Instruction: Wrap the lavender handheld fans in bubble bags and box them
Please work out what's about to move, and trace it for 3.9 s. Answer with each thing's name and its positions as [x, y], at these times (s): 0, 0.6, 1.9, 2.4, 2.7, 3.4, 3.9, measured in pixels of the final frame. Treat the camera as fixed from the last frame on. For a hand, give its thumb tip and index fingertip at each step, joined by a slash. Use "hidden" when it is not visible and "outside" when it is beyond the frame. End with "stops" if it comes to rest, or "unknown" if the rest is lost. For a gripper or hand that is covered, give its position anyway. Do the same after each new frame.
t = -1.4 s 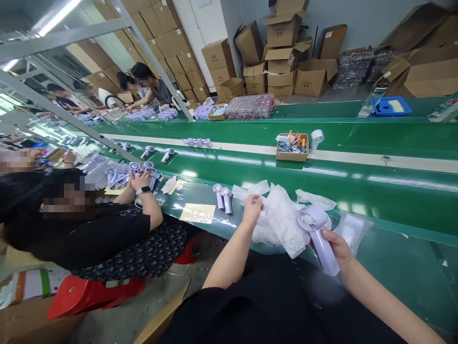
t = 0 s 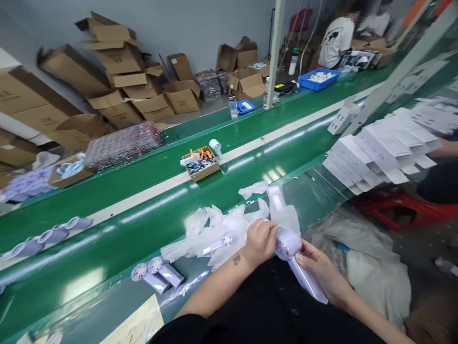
lavender handheld fan: [298, 261] [343, 231] [308, 178] [320, 181] [318, 187] [283, 148] hidden
clear bubble bag: [288, 226] [334, 215] [302, 177] [320, 177] [317, 186] [283, 148] hidden
white product box: hidden hidden [328, 190] [321, 191] [322, 178] [283, 147] [283, 147]
crumpled bubble bag: [253, 189] [253, 189] [253, 189] [253, 189] [253, 189] [257, 187] [256, 209]
left hand: [277, 235]/[280, 232] [334, 219]/[332, 223] [289, 170]/[282, 172] [320, 183]/[312, 180] [334, 204]/[324, 194] [251, 184]/[253, 182] [257, 207]/[245, 202]
right hand: [297, 253]/[291, 238] [340, 224]/[342, 229] [321, 195]/[321, 188] [312, 201]/[316, 187] unknown

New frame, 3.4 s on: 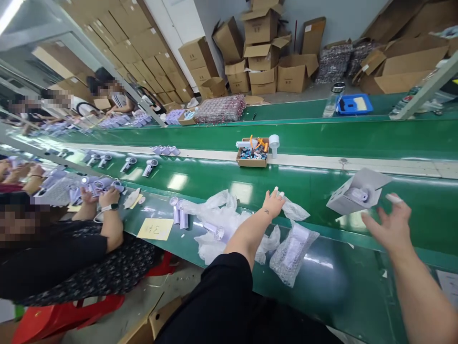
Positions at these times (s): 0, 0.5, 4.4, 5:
crumpled bubble bag: [292, 208] [257, 235] hidden hidden
lavender handheld fan: [183, 215] [183, 215] [175, 305] outside
clear bubble bag: hidden hidden [168, 266] [246, 276]
left hand: [281, 204]/[286, 204] [239, 242]/[243, 222] [163, 296]/[174, 285] [241, 302]/[244, 300]
right hand: [362, 213]/[382, 201] [280, 222]/[286, 223] [167, 292]/[185, 263] [255, 318]/[262, 321]

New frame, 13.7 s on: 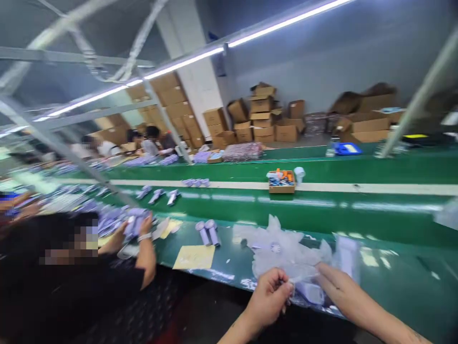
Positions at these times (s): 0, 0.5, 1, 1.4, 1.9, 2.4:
lavender handheld fan: [309, 291] [404, 294] [390, 259] [416, 238] [455, 256] hidden
clear bubble bag: [304, 285] [410, 302] [396, 262] [413, 237] [456, 254] hidden
white product box: hidden hidden outside [416, 267] [432, 269] [417, 252]
left hand: [292, 278]/[286, 282] [395, 296]/[401, 280] [371, 226]/[359, 233] [398, 221]/[378, 218] [443, 249]/[438, 239] [448, 288]/[432, 259]
right hand: [313, 275]/[319, 288] [453, 287]/[448, 282] outside [413, 264]/[409, 250] [415, 275]/[431, 263] [419, 272]/[421, 252]

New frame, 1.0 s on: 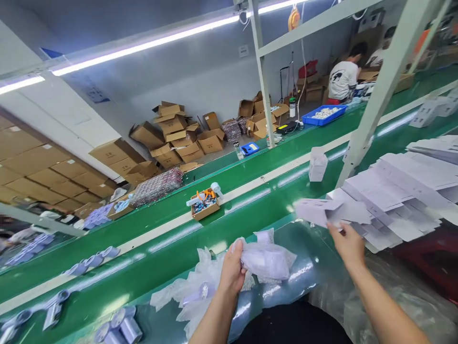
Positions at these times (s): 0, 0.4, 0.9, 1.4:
lavender handheld fan: [263, 261] [277, 227] [295, 229] hidden
clear bubble bag: [267, 261] [276, 227] [295, 227] hidden
white product box: [328, 210] [292, 242] [298, 237] [289, 230]
left hand: [244, 240]/[245, 246] [264, 219]/[257, 221] [290, 227]/[286, 220] [303, 253]/[294, 232]
right hand: [327, 223]/[332, 228] [290, 241]/[286, 230] [293, 249]/[297, 233] [295, 245]/[293, 227]

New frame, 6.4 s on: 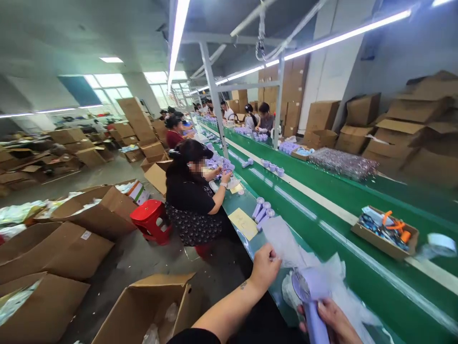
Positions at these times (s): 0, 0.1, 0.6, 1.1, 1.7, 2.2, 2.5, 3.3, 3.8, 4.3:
lavender handheld fan: [311, 304] [312, 311] [326, 328] outside outside outside outside outside outside outside
clear bubble bag: [282, 241] [287, 245] [307, 268] [282, 243] [357, 284] [379, 319] [412, 317] outside outside outside
left hand: [279, 254]/[274, 259] [285, 259]/[280, 266] [302, 290]/[302, 295] [305, 281]/[309, 285] [332, 297]/[330, 298] [378, 312]/[385, 315] [357, 325]/[374, 332] outside outside outside
right hand: [316, 303]/[307, 294] [313, 305]/[305, 291] [327, 318]/[320, 288] outside/[355, 316] [352, 332]/[348, 316] outside/[388, 338] outside outside outside outside

